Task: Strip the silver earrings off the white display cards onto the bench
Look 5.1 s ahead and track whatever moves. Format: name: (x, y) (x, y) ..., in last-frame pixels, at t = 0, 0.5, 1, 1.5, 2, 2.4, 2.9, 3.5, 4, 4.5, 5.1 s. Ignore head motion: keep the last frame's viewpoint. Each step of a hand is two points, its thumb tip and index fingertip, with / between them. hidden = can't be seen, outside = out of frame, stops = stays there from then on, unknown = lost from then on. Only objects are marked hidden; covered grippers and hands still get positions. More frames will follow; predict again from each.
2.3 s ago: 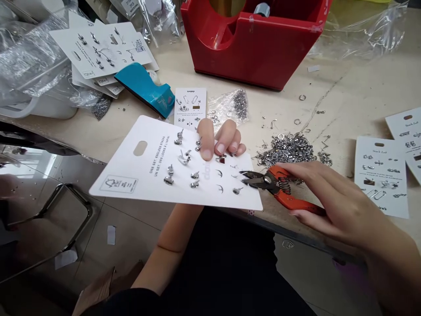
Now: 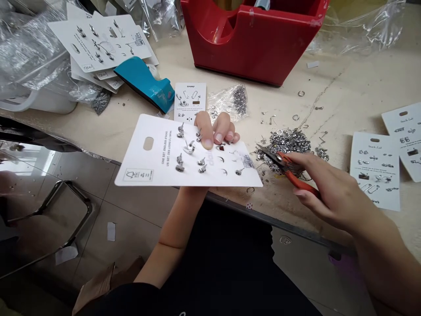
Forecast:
orange-handled pliers: (284, 165) (273, 171) (271, 172) (273, 168) (397, 106) (369, 104) (379, 111) stops
white earring display card: (187, 156) (195, 168) (205, 170) (208, 154) (193, 156) (186, 137) (207, 138) (209, 136) (228, 141) stops
white earring display card: (190, 104) (190, 104) (190, 104) (190, 104) (190, 104) (190, 104) (190, 104) (190, 104) (190, 104) (190, 104) (242, 119)
left hand: (201, 131)/(202, 149) (221, 150)/(201, 147) (224, 150)/(202, 151) (222, 134)/(211, 152) (216, 140)/(206, 150) (208, 125)/(205, 140) (208, 116)/(244, 103) (211, 116)/(239, 117) (226, 135)/(219, 129) (209, 132)/(175, 108) (239, 164)/(202, 148)
right hand: (288, 185)/(276, 157) (281, 192)/(277, 165) (280, 193)/(272, 172) (283, 184)/(275, 176) (388, 133)/(358, 118) (358, 125)/(393, 100) (367, 140)/(356, 121) (237, 180)/(218, 161) (290, 177)/(293, 144) (311, 174)/(303, 162) (306, 175)/(314, 153)

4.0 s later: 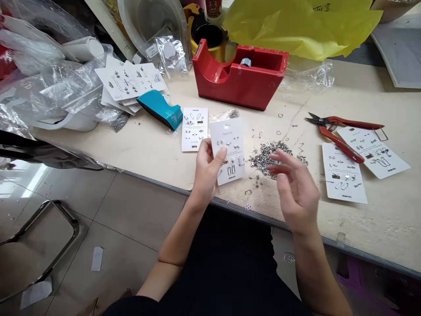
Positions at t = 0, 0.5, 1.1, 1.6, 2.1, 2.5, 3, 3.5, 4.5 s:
white earring display card: (195, 129) (195, 129) (237, 132) (273, 178) (279, 143) (263, 150) (255, 154) (263, 145) (271, 146)
left hand: (227, 145)/(221, 141) (212, 145)/(185, 126) (237, 167)/(215, 149) (244, 201)/(227, 167) (250, 176)/(251, 166) (256, 181)/(263, 173) (253, 181)/(251, 167) (243, 173)/(237, 159) (252, 182)/(258, 178)
right hand: (277, 175)/(276, 150) (294, 174)/(287, 165) (290, 174)/(292, 157) (305, 174)/(294, 166) (282, 177)/(294, 176) (273, 182)/(283, 181) (268, 184)/(277, 182) (270, 180)/(282, 181) (268, 188)/(290, 189)

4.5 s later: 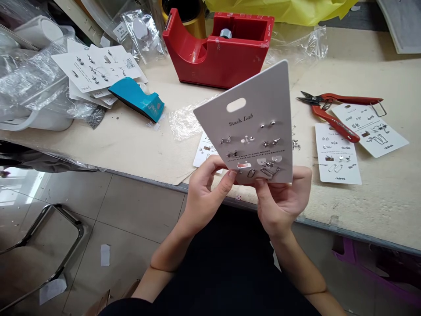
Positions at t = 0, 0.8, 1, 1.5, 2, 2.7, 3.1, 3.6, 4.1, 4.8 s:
orange-handled pliers: (327, 105) (327, 105) (327, 105) (327, 105) (327, 105) (327, 105) (327, 105) (326, 103) (409, 78) (277, 150)
white earring display card: (251, 130) (235, 138) (229, 142) (226, 142) (237, 134) (223, 157) (212, 138) (222, 116) (222, 121) (210, 134)
left hand: (234, 172)/(240, 167) (237, 179)/(240, 174) (232, 177)/(235, 169) (233, 175)/(226, 165) (224, 181)/(222, 161) (227, 180)/(238, 139) (218, 171)/(230, 123) (214, 123)/(248, 98) (217, 124)/(246, 106) (248, 192)/(225, 102)
right hand: (253, 178)/(274, 177) (251, 178)/(263, 174) (248, 178)/(260, 174) (245, 178)/(256, 173) (249, 177)/(263, 174) (253, 176)/(250, 175) (288, 152)/(283, 132) (316, 116)/(346, 95) (406, 91)/(361, 105) (284, 165)/(276, 134)

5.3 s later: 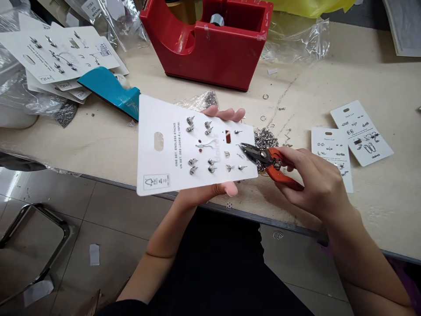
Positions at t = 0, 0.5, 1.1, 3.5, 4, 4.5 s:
orange-handled pliers: (273, 162) (270, 164) (269, 162) (271, 171) (268, 170) (270, 167)
white earring display card: (196, 147) (198, 152) (196, 167) hidden hidden (204, 151)
left hand: (238, 219)/(224, 113) (238, 216)/(222, 114) (252, 215)/(227, 119) unknown
right hand: (274, 171)/(272, 152) (275, 176)/(265, 158) (277, 175)/(268, 153) (272, 189)/(267, 198) (262, 185)/(261, 190) (264, 183)/(253, 182)

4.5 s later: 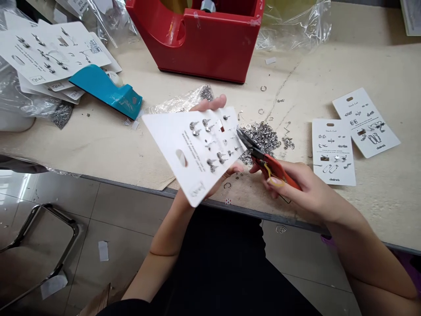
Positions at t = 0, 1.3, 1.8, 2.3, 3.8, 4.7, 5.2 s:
orange-handled pliers: (266, 162) outside outside outside (270, 158) (267, 157) (267, 159)
white earring display card: (199, 147) (161, 138) stops
white earring display card: (333, 152) (333, 152) (333, 152) (368, 140) (218, 123) stops
left hand: (237, 173)/(225, 131) (240, 159)/(221, 129) (353, 166)/(363, 131) (372, 165)/(345, 117) (188, 106)/(213, 91) (194, 109)/(226, 96) (197, 109)/(228, 94)
right hand: (261, 179)/(250, 177) outside outside outside (275, 165)/(266, 146) (274, 166)/(264, 147) (272, 167)/(262, 148)

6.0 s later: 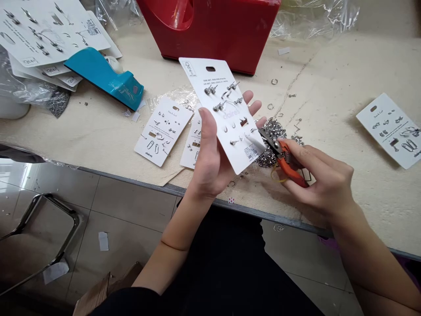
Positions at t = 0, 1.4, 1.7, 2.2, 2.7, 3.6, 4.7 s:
orange-handled pliers: (282, 155) (275, 160) (276, 159) (275, 161) (276, 162) (410, 107) outside
white earring display card: (224, 114) (225, 109) (224, 110) (225, 111) (225, 111) (125, 113) (136, 136)
left hand: (190, 103)/(224, 87) (192, 117)/(233, 92) (197, 113)/(233, 89) (202, 106)/(238, 88) (204, 116)/(239, 87) (155, 132)/(117, 93) (367, 152)/(358, 127)
right hand: (286, 166)/(276, 144) (283, 165)/(277, 153) (284, 168)/(276, 151) (283, 171)/(273, 153) (279, 174)/(267, 152) (369, 139)/(382, 95) (417, 121)/(405, 130)

